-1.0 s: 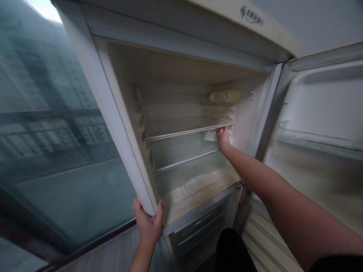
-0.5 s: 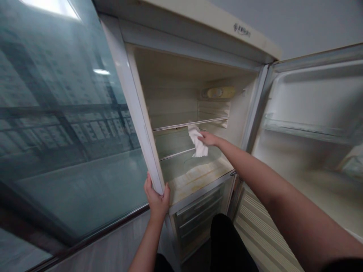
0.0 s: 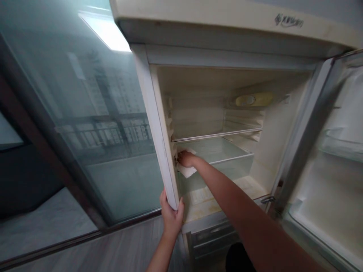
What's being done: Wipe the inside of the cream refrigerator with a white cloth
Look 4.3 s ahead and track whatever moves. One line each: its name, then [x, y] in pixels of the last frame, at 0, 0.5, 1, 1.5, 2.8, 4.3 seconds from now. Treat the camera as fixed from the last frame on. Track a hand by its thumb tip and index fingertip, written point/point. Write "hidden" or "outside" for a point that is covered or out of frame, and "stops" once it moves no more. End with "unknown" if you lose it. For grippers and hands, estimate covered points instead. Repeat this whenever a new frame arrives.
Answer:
white cloth: [187, 166] [193, 151] [222, 145] [200, 155] [227, 145] [188, 199]
right hand: [176, 159]/[176, 157] [184, 146]/[186, 144] [218, 143]/[221, 140] [194, 156]/[193, 152] [219, 144]/[225, 143] [189, 200]/[185, 198]

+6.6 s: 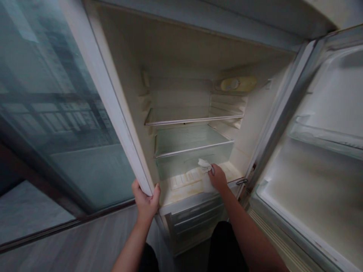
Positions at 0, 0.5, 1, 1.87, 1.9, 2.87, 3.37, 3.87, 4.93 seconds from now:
white cloth: [206, 174] [205, 176] [203, 177] [204, 177] [204, 177] [194, 176] [199, 172] [205, 175] [210, 217]
clear plastic crisper drawer: [193, 157] [193, 157] [193, 157] [193, 157] [193, 157] [193, 157] [195, 156] [198, 161] [202, 180]
left hand: [158, 187]/[141, 178] [157, 186]/[140, 179] [157, 186]/[139, 180] [156, 188]/[142, 181] [156, 188]/[142, 181] [157, 188]/[141, 180] [157, 188]/[140, 180] [158, 188]/[142, 178] [194, 238]/[199, 233]
right hand: [210, 172]/[209, 171] [210, 171]/[209, 171] [209, 172]/[209, 171] [208, 173]/[208, 170] [208, 173]/[208, 170] [199, 169]/[199, 166] [202, 170]/[203, 164] [207, 171]/[207, 167] [216, 203]/[215, 195]

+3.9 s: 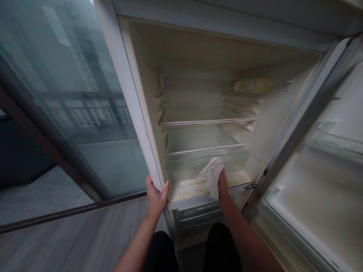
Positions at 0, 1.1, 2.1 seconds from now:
white cloth: [213, 175] [215, 216] [207, 238]
clear plastic crisper drawer: [206, 161] [208, 179] [209, 175]
left hand: [167, 183]/[154, 173] [199, 234]/[205, 230] [205, 252]/[202, 230]
right hand: [215, 172]/[215, 168] [222, 204]/[221, 196] [210, 238]/[203, 235]

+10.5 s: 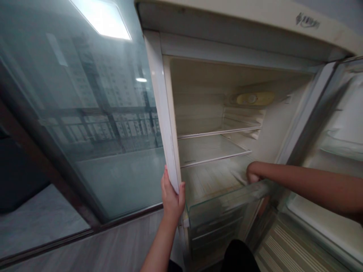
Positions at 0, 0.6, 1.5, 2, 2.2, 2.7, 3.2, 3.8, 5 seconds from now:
white cloth: hidden [192, 202] [220, 190] [204, 179] [193, 183] [194, 181] [193, 186] stops
clear plastic crisper drawer: [222, 187] [222, 187] [222, 174] [214, 166] stops
left hand: [183, 184]/[165, 172] [182, 185]/[166, 173] [177, 190]/[164, 176] stops

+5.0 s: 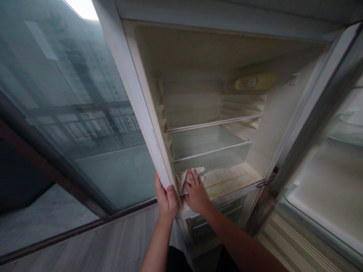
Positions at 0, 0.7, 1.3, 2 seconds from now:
white cloth: [189, 180] [185, 175] [209, 172] [235, 167]
left hand: [170, 188]/[156, 175] [171, 188]/[155, 174] [171, 188]/[156, 175] [176, 187]/[156, 183]

